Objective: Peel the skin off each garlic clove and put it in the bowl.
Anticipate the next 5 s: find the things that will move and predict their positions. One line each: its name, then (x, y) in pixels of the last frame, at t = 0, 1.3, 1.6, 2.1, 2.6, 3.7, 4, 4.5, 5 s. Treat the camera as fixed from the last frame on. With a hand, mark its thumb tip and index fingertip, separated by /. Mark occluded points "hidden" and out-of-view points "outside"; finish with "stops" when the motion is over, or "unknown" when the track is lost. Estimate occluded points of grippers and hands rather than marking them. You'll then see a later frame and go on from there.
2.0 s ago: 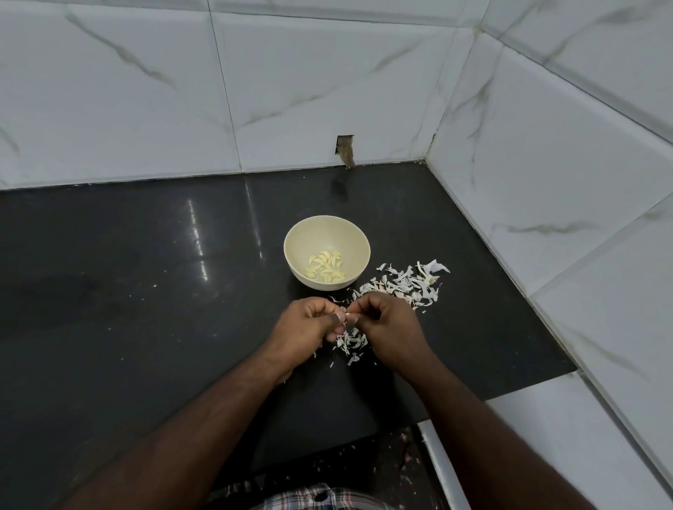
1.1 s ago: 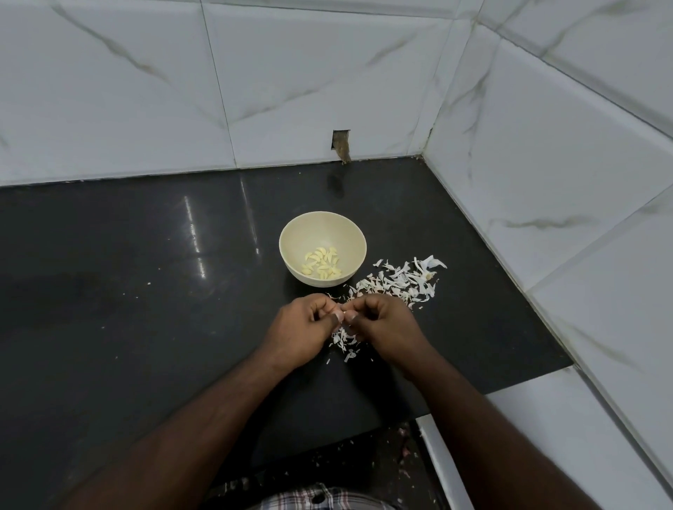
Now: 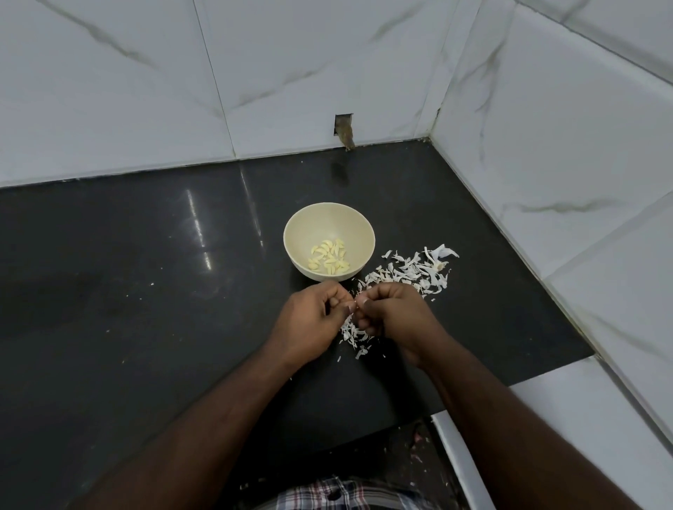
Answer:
left hand: (349, 303)/(350, 308) (352, 305)/(357, 298) (350, 308)/(347, 295) (351, 310)/(346, 294) (348, 306)/(340, 290) (350, 309)/(335, 304) (348, 311)/(336, 303) (346, 309)/(341, 300) (350, 313)/(352, 289)
right hand: (359, 303)/(355, 309) (361, 312)/(365, 296) (357, 313)/(363, 301) (358, 314)/(359, 303) (357, 306)/(354, 305) (365, 312)/(358, 310) (359, 310)/(357, 313) (364, 311)/(360, 308) (365, 295)/(360, 290)

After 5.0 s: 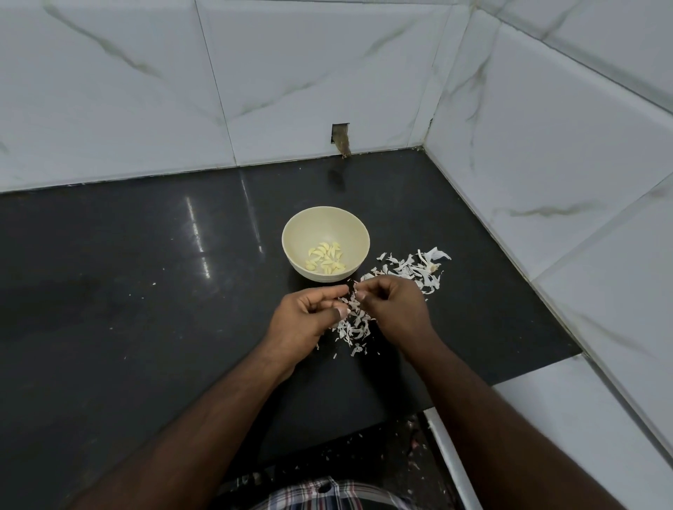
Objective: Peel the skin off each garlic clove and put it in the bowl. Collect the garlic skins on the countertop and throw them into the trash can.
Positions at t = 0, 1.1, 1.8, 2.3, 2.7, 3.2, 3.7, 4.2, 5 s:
small garlic clove: (343, 306) (317, 251) hidden hidden hidden hidden hidden hidden hidden
pile of papery white garlic skins: (402, 272) (402, 272) (402, 272) (376, 286) (383, 285) (385, 291) (387, 284) (381, 286) (375, 287)
left hand: (345, 310)/(347, 287) (310, 251)/(320, 243) (330, 301)/(336, 299) (342, 324)/(341, 312) (349, 323)/(353, 311) (326, 311)/(337, 301) (310, 297)/(322, 278) (279, 290)/(291, 285) (265, 296)/(278, 282)
right hand: (359, 293)/(354, 289) (376, 309)/(361, 297) (357, 308)/(353, 311) (376, 314)/(369, 300) (377, 308)/(364, 301) (351, 368)/(354, 328) (318, 348)/(338, 304) (269, 370)/(286, 326) (306, 343)/(302, 321)

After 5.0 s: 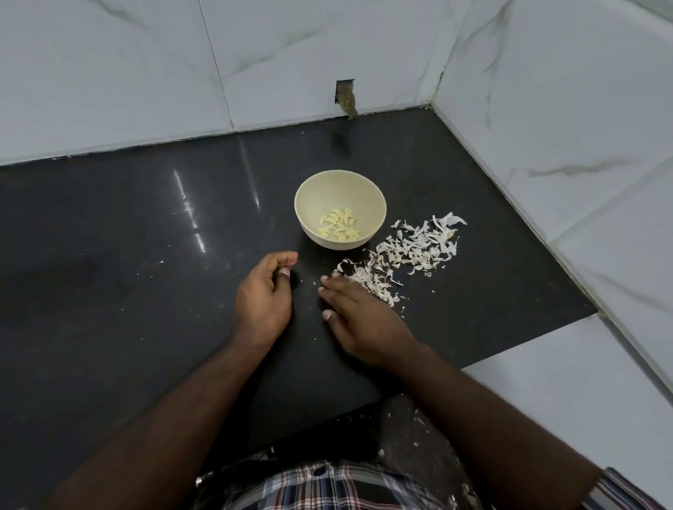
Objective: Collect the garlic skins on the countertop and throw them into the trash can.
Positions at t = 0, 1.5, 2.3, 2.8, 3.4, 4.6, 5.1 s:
pile of papery white garlic skins: (397, 256) (376, 279) (368, 289) (344, 281) (362, 294) (345, 283) (355, 262)
left hand: (281, 270)/(294, 255) (343, 248)/(349, 231) (332, 242)/(337, 225) (329, 264)/(341, 253) (343, 317)/(343, 245) (346, 301)/(335, 249) (333, 246)/(342, 236)
right hand: (327, 315)/(320, 294) (378, 241)/(382, 221) (379, 237)/(390, 212) (342, 280)/(338, 257) (374, 329)/(383, 265) (338, 306)/(339, 271) (355, 262)/(351, 258)

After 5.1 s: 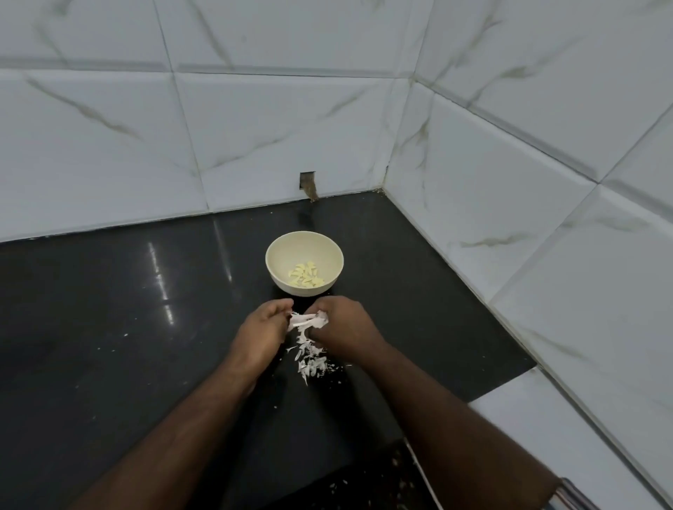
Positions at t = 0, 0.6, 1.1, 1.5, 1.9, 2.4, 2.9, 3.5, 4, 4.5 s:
pile of papery white garlic skins: (308, 328) (275, 330) (284, 342) (258, 338) (247, 345) (260, 339) (259, 339) (258, 346) (270, 345) (268, 351)
left hand: (289, 314)/(298, 304) (279, 314)/(296, 309) (282, 319)/(297, 313) (258, 322)/(276, 315) (246, 328)/(263, 319) (258, 322)/(275, 315) (257, 323)/(274, 314) (255, 329)/(273, 321) (269, 329)/(289, 320) (275, 321)/(284, 321)
right hand: (309, 327)/(306, 324) (276, 339)/(267, 319) (275, 315)/(262, 308) (298, 407)/(329, 336) (276, 345)/(291, 311) (320, 367)/(331, 329) (311, 384)/(298, 335) (311, 357)/(308, 354) (295, 332)/(287, 330) (273, 328)/(256, 330)

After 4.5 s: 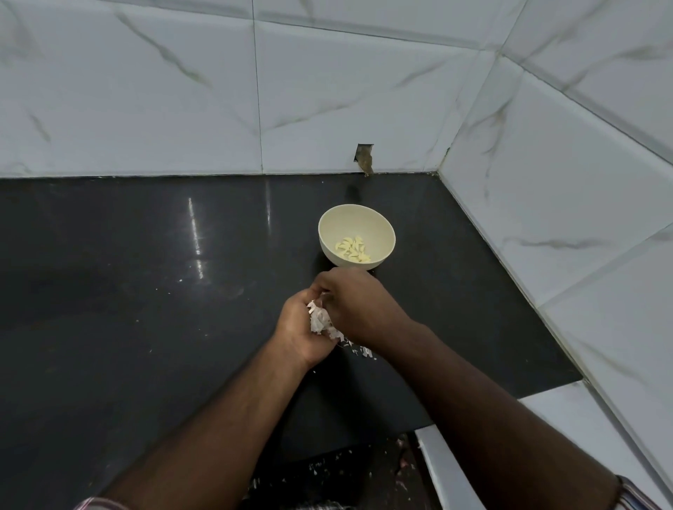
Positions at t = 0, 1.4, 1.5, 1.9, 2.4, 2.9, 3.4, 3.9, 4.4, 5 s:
pile of papery white garlic skins: (321, 318) (290, 300) (285, 301) (285, 303) (293, 301) (301, 305) (315, 310) (304, 302) (292, 306) (264, 344)
left hand: (327, 290)/(339, 291) (291, 283)/(306, 276) (286, 284)/(303, 276) (284, 286)/(301, 279) (291, 284)/(308, 277) (300, 287)/(316, 282) (325, 287)/(336, 283) (305, 285)/(321, 279) (289, 288)/(306, 278) (263, 324)/(281, 313)
right hand: (329, 297)/(311, 296) (342, 324)/(370, 300) (310, 324)/(334, 296) (346, 355)/(337, 334) (332, 355)/(330, 358) (362, 306)/(361, 297) (330, 289)/(311, 282) (395, 291)/(395, 278) (380, 323)/(389, 299) (328, 323)/(318, 299)

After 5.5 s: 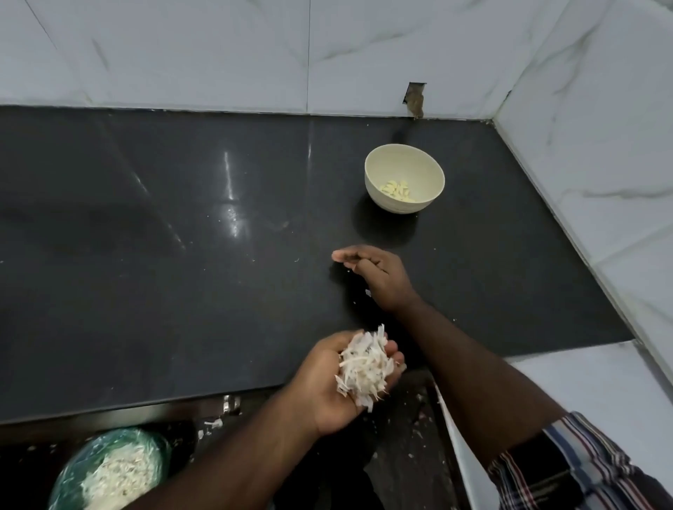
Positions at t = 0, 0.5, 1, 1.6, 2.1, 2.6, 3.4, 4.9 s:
pile of papery white garlic skins: (365, 367) (362, 420) (352, 416) (355, 416) (354, 413) (375, 424) (409, 410) outside
left hand: (371, 338)/(394, 342) (372, 392)/(396, 404) (362, 387)/(384, 394) (364, 392)/(386, 394) (358, 388)/(381, 393) (380, 389)/(410, 397) (412, 375)/(440, 380) outside
right hand: (357, 265)/(336, 255) (356, 291)/(331, 285) (355, 316)/(331, 313) (368, 337)/(343, 330) (367, 337)/(349, 327) (412, 391)/(397, 371) (445, 387)/(428, 362) outside

